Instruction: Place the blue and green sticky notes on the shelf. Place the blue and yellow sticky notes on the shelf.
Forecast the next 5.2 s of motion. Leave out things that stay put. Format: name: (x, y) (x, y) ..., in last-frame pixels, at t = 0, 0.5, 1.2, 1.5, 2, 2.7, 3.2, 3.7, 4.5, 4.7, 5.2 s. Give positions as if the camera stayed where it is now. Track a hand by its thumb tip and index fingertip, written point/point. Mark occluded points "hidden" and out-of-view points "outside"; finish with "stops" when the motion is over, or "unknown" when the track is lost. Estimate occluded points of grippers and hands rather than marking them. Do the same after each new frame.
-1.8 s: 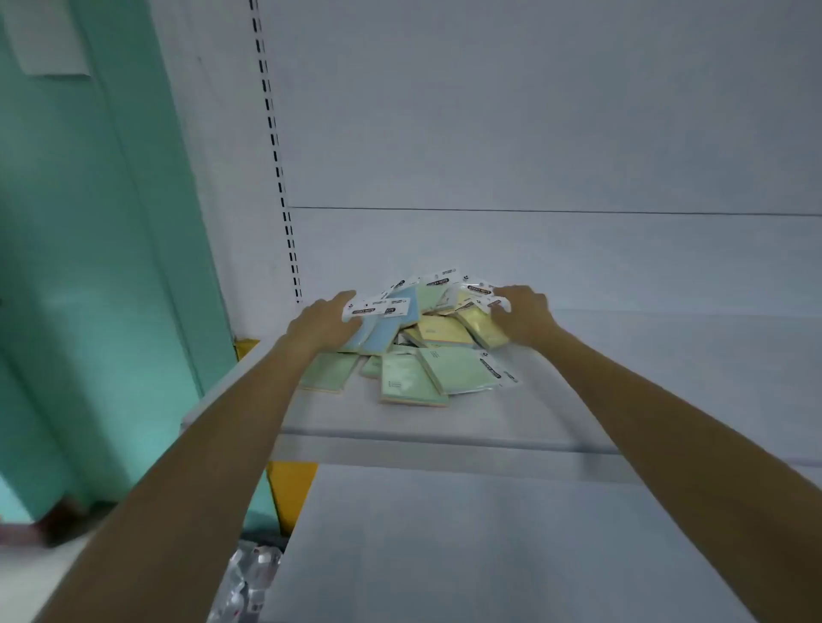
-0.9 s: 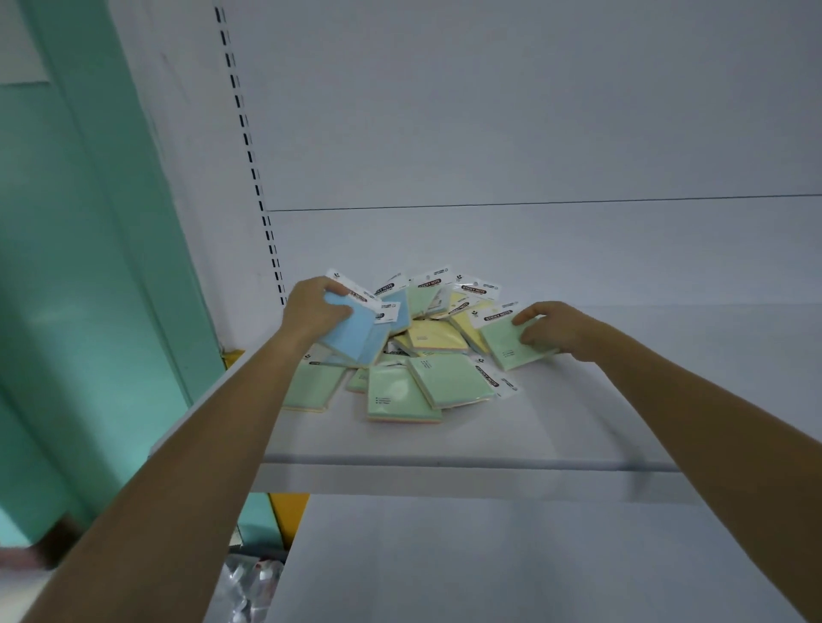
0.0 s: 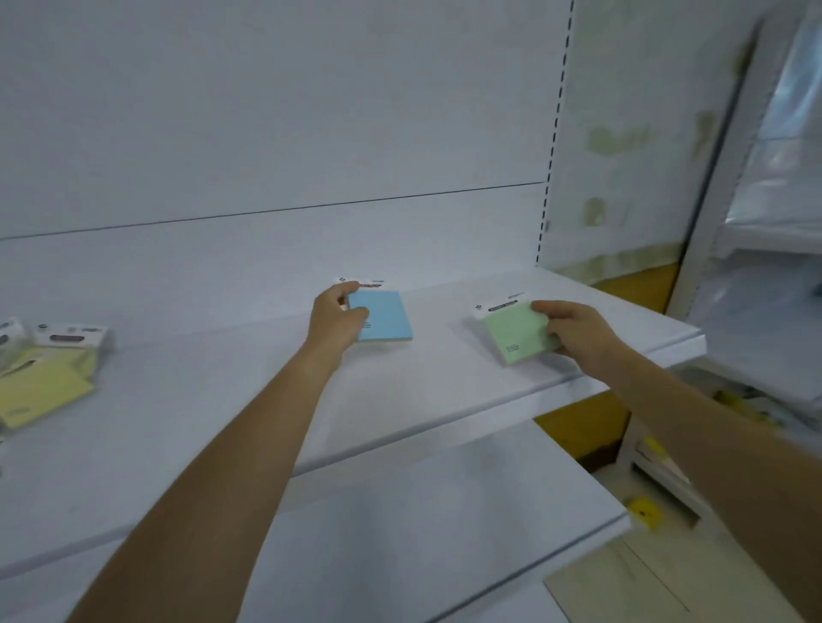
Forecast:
blue sticky note pack: (379, 312) (467, 279) (470, 297) (477, 295) (477, 293) (464, 294) stops
green sticky note pack: (519, 330) (561, 277) (536, 279) stops
yellow sticky note pack: (74, 382) (74, 382) (74, 382) (74, 382) (74, 382) (74, 382) (67, 390) (95, 380) (121, 370) (118, 371) (215, 343)
left hand: (360, 310)/(356, 283) (455, 274)/(446, 258) (483, 299)/(463, 290) (488, 297)/(475, 290) (482, 288)/(466, 278) (42, 380)/(33, 361) outside outside outside outside outside
right hand: (553, 328)/(532, 309) (590, 275)/(573, 261) (534, 283)/(543, 284) (540, 287)/(540, 282) (528, 276)/(526, 258) (179, 373)/(173, 356) outside/(25, 347) (15, 389)/(43, 340) (79, 359)/(58, 341) (75, 369)/(57, 346) (179, 351)/(165, 312)

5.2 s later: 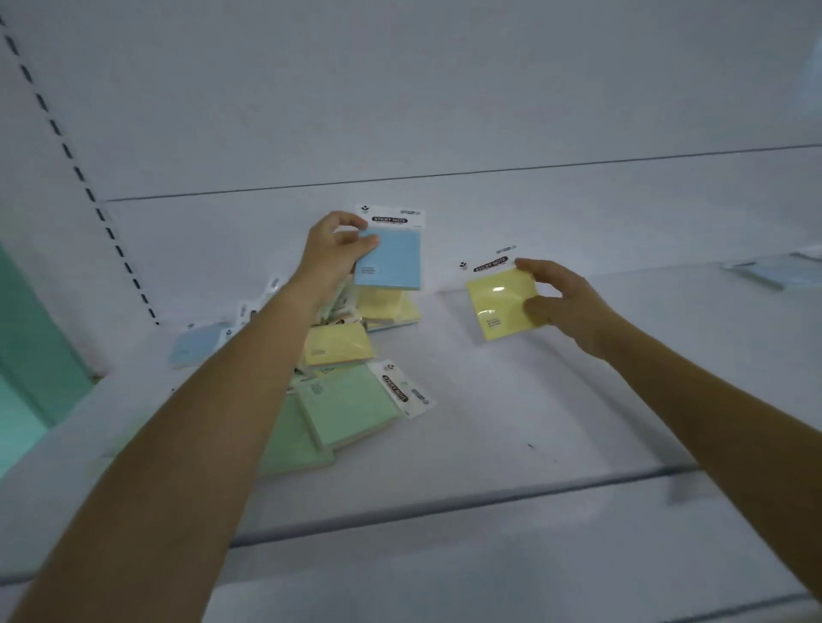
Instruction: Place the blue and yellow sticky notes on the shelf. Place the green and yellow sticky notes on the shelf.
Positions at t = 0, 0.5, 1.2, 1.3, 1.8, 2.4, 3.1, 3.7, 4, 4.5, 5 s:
blue sticky note pack: (389, 253) (683, 265) (779, 274) (802, 271) stops
yellow sticky note pack: (503, 299) outside outside outside (703, 268) (653, 289) stops
green sticky note pack: (313, 301) (313, 301) (313, 301) (313, 301) (313, 301) (313, 301) (313, 301) (313, 301) (309, 302) (325, 283) (363, 279)
yellow sticky note pack: (381, 304) (381, 304) (381, 304) (381, 304) (381, 304) (381, 304) (381, 304) (385, 297) (389, 297) (423, 291) (462, 301)
left hand: (376, 238)/(365, 225) (664, 250)/(657, 240) (768, 268)/(756, 265) (784, 267)/(787, 278) (665, 273)/(644, 268) (696, 298)/(663, 282) (578, 269)/(552, 253) (256, 330)/(261, 314) (313, 306)/(274, 287) (313, 283)/(305, 231) (352, 270)/(339, 238)
right hand: (531, 306)/(513, 264) outside outside outside (765, 265)/(737, 237) (707, 298)/(683, 280) (638, 277)/(610, 257) (384, 300)/(411, 290) (408, 303)/(421, 281) (444, 305)/(434, 272) (491, 314)/(475, 275)

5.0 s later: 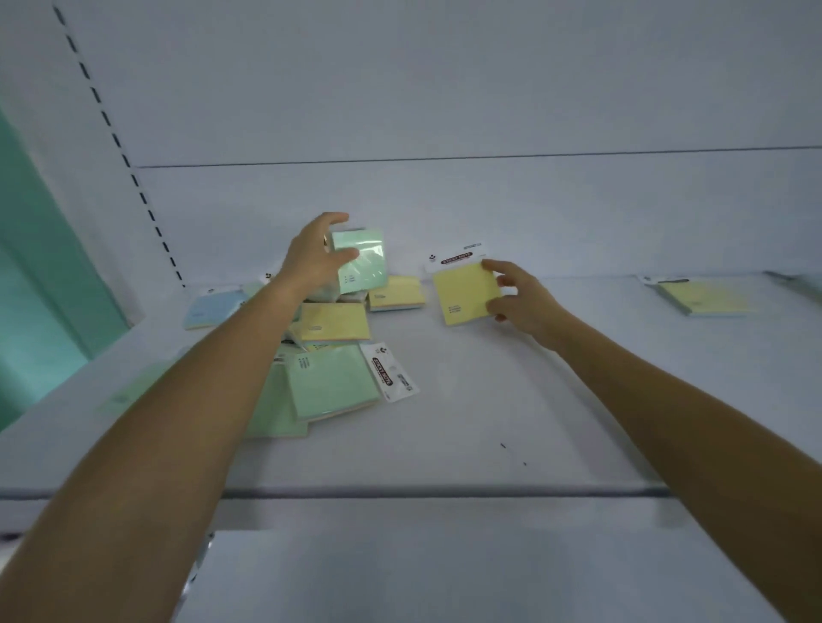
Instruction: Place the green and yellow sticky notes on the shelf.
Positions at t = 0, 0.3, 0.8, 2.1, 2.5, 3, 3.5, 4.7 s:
green sticky note pack: (361, 259) (452, 245) (611, 266) outside outside outside outside outside
yellow sticky note pack: (465, 290) (562, 274) (720, 274) (760, 292) (760, 292) (760, 292) (760, 292) hidden
yellow sticky note pack: (397, 293) (397, 293) (397, 293) (397, 293) (397, 293) (397, 293) (397, 293) (380, 285)
left hand: (355, 250)/(346, 216) (449, 231)/(436, 219) (625, 257)/(598, 246) outside outside outside outside/(795, 228) (313, 281)/(292, 282)
right hand: (492, 306)/(481, 264) (588, 291)/(582, 250) (752, 283)/(737, 248) outside outside outside outside (364, 297)/(391, 275)

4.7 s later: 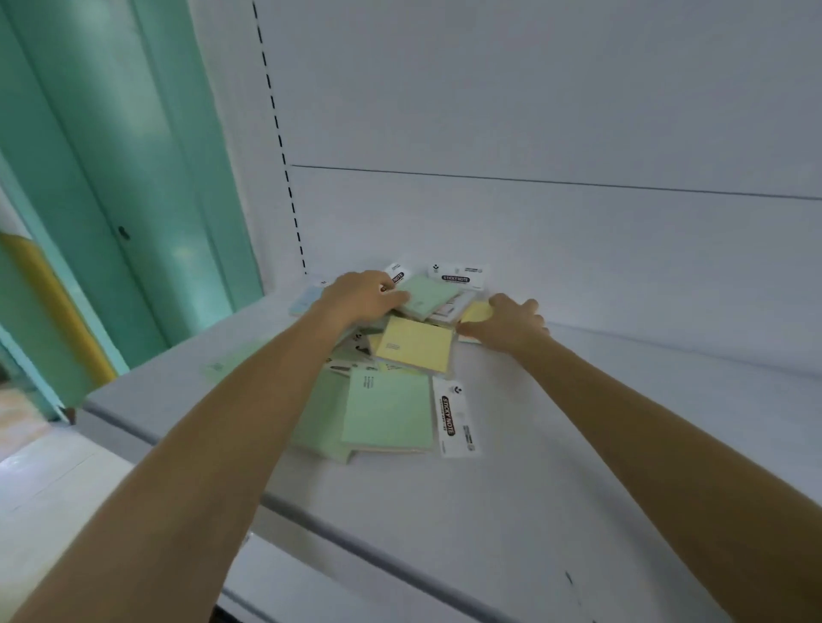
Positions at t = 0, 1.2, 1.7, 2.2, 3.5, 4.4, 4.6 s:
green sticky note pack: (425, 294) (637, 304) outside outside outside hidden hidden
yellow sticky note pack: (477, 313) outside outside outside stops
left hand: (407, 296)/(390, 291) (607, 294)/(608, 269) (802, 345)/(780, 313) outside outside (689, 401)/(646, 349) (472, 353)/(456, 318)
right hand: (454, 323)/(493, 305) outside outside outside outside (782, 507)/(731, 440) (564, 415)/(549, 379)

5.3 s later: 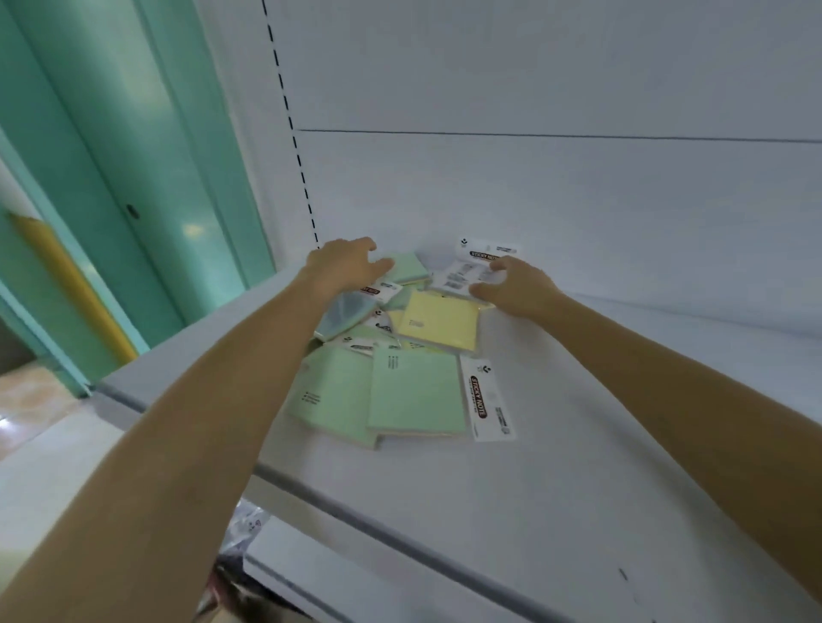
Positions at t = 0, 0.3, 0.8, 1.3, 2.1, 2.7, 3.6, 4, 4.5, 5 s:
green sticky note pack: (406, 267) (411, 269) (439, 274) (459, 243) (693, 333) outside outside outside outside outside
yellow sticky note pack: (470, 272) (488, 270) (511, 265) (584, 260) outside outside outside stops
left hand: (391, 260)/(372, 246) (412, 275)/(404, 255) (433, 281)/(426, 251) (450, 240)/(456, 212) (666, 334)/(651, 281) outside outside outside outside outside
right hand: (472, 286)/(490, 265) (502, 290)/(500, 266) (528, 283)/(525, 260) (608, 293)/(599, 259) outside outside outside unknown

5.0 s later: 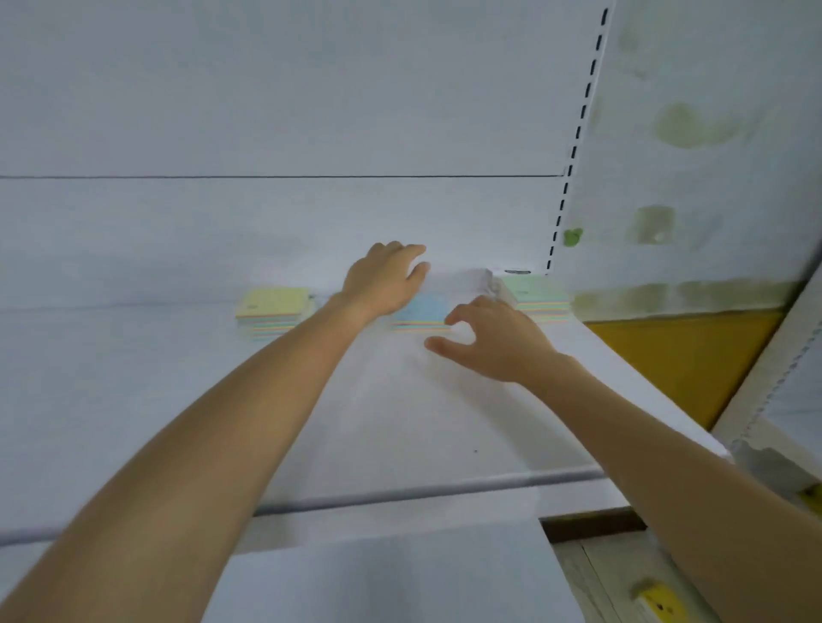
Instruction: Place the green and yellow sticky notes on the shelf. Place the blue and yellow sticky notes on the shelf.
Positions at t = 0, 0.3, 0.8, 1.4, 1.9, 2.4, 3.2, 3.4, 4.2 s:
blue sticky note pack: hidden hidden hidden outside outside outside (87, 281) (148, 294) (201, 238)
yellow sticky note pack: outside outside outside outside outside outside (228, 335) (272, 299) (261, 297)
left hand: (423, 258)/(422, 240) (163, 281)/(173, 259) outside outside outside outside (87, 275)/(100, 248) (141, 284)/(147, 264) (189, 232)/(189, 209)
right hand: (426, 340)/(443, 318) (154, 383)/(190, 344) outside outside outside outside (250, 361)/(260, 308) (294, 319)/(307, 278) (293, 280)/(299, 260)

